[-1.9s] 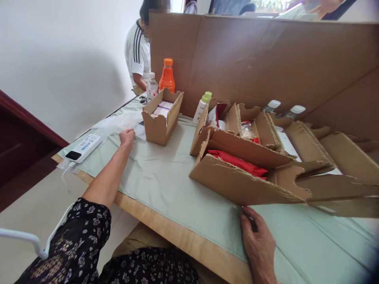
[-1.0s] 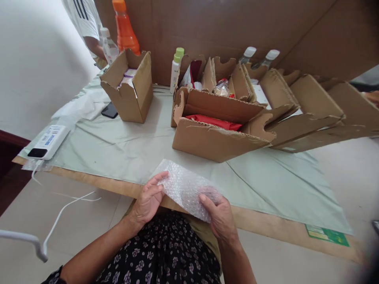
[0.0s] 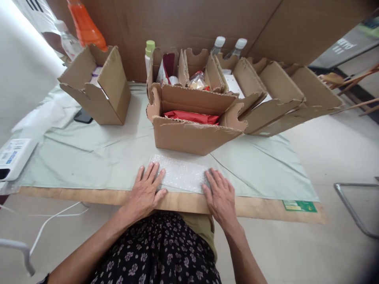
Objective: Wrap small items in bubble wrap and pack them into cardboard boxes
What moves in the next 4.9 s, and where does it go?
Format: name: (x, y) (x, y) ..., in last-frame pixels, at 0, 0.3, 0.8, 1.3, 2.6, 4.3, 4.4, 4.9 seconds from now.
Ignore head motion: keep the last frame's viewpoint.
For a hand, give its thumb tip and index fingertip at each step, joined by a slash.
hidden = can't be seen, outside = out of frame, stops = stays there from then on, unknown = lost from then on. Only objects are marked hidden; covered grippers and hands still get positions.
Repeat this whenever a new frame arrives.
clear bubble wrap sheet: (180, 174) (179, 172) (171, 186) (164, 175) (160, 175) (218, 114) (203, 114) (165, 128)
left hand: (164, 188)/(166, 171) (162, 187)/(164, 171) (152, 204)/(170, 188) (156, 189)/(160, 181) (155, 186)/(158, 182) (169, 144)/(179, 135) (169, 144)/(179, 135) (170, 140)/(179, 130)
right hand: (203, 184)/(202, 172) (199, 173)/(201, 164) (185, 207)/(190, 187) (181, 201)/(176, 188) (172, 184)/(168, 177) (232, 119)/(228, 112) (219, 116)/(212, 112) (168, 123)/(167, 125)

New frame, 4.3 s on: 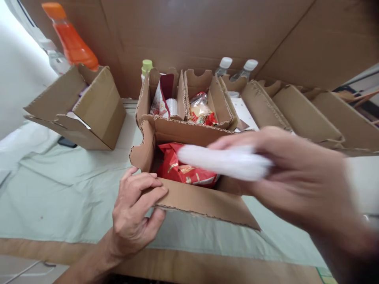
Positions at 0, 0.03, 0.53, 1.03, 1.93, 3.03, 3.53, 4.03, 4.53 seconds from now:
clear bubble wrap sheet: (224, 162) (203, 160) (155, 163) (159, 163) (142, 212) (102, 197) (108, 170) (131, 119) (131, 119)
cardboard box with red snack bags: (189, 175) (189, 175) (190, 172) (190, 185) (189, 213) (81, 177) (84, 155) (114, 116) (114, 116)
right hand: (245, 174)/(239, 162) (225, 166)/(216, 160) (159, 156)/(158, 158) (257, 203)/(262, 176) (226, 269)/(240, 233) (115, 164)/(129, 135) (146, 161)/(146, 151) (150, 160)/(151, 151) (76, 142)/(70, 113)

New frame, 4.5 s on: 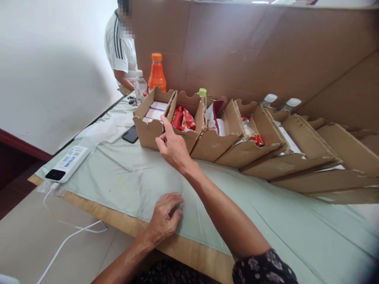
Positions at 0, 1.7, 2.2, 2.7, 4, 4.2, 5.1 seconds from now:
cardboard box with white and purple packs: (154, 118) hidden (266, 204) (266, 204) (252, 196) (242, 177) (239, 170)
clear bubble wrap sheet: hidden (124, 122) (126, 118) (138, 160) (244, 251) (244, 251) (228, 245)
left hand: (177, 209)/(185, 202) (148, 144)/(148, 139) (131, 112)/(130, 115) (146, 180)/(151, 172) (210, 215)/(206, 187) (207, 201)/(203, 177) (185, 232)/(190, 211)

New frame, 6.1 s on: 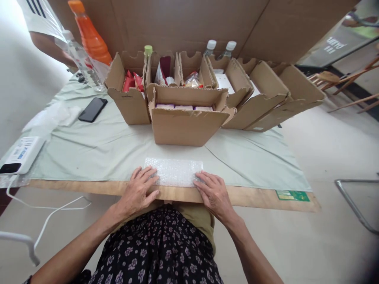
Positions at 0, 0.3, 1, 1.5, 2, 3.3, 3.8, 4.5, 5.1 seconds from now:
cardboard box with white and purple packs: (188, 117) (188, 117) (188, 117) (188, 117) (188, 117) (188, 117) (188, 117) (188, 117) (185, 136)
clear bubble wrap sheet: (174, 172) (173, 172) (176, 175) (179, 185) (179, 180) (195, 103) (195, 98) (195, 98) (187, 125)
left hand: (156, 189)/(159, 178) (162, 186)/(169, 177) (153, 173)/(154, 170) (151, 184)/(160, 184) (153, 189)/(160, 186) (168, 100)/(159, 110) (179, 84)/(168, 100) (162, 118)/(143, 90) (165, 142)/(144, 119)
right hand: (200, 186)/(194, 183) (184, 183)/(178, 176) (196, 175)/(195, 173) (204, 186)/(198, 178) (205, 181)/(199, 179) (226, 104)/(218, 110) unknown

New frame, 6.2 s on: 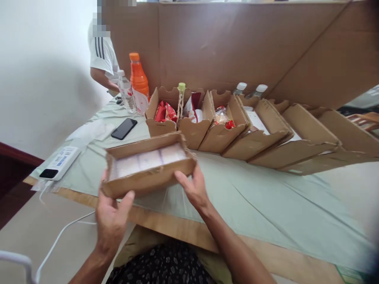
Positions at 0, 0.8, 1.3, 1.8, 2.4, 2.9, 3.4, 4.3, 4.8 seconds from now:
cardboard box with white and purple packs: (149, 166) (119, 139) (137, 115) (132, 115) stops
clear bubble wrap sheet: (148, 161) (115, 131) (140, 106) stops
folded bubble wrap square: hidden hidden hidden hidden hidden hidden (366, 138) (204, 179) (203, 176)
left hand: (132, 187)/(108, 169) (128, 159)/(92, 150) (152, 139)/(138, 131) (152, 148)/(146, 141) (191, 169)/(189, 161) (212, 178)/(213, 174) (213, 176)/(214, 174) (204, 176)/(200, 170) (202, 174)/(197, 177)
right hand: (175, 170)/(182, 151) (144, 160)/(144, 146) (148, 161)/(142, 155) (147, 163)/(143, 159) (313, 196)/(292, 188) (315, 157)/(314, 154) outside (303, 147)/(293, 146) (293, 147)/(288, 147)

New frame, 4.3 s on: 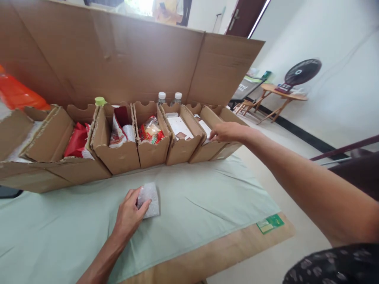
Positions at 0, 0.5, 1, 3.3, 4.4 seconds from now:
crumpled bubble wrap piece: hidden hidden hidden (170, 91) (149, 183)
left hand: (148, 198)/(146, 190) (143, 198)/(140, 202) (145, 196)/(144, 193) (141, 187)/(142, 184) (140, 191)/(145, 188)
right hand: (214, 139)/(209, 139) (209, 141)/(207, 141) (201, 143)/(203, 147) (183, 82)/(182, 83) unknown

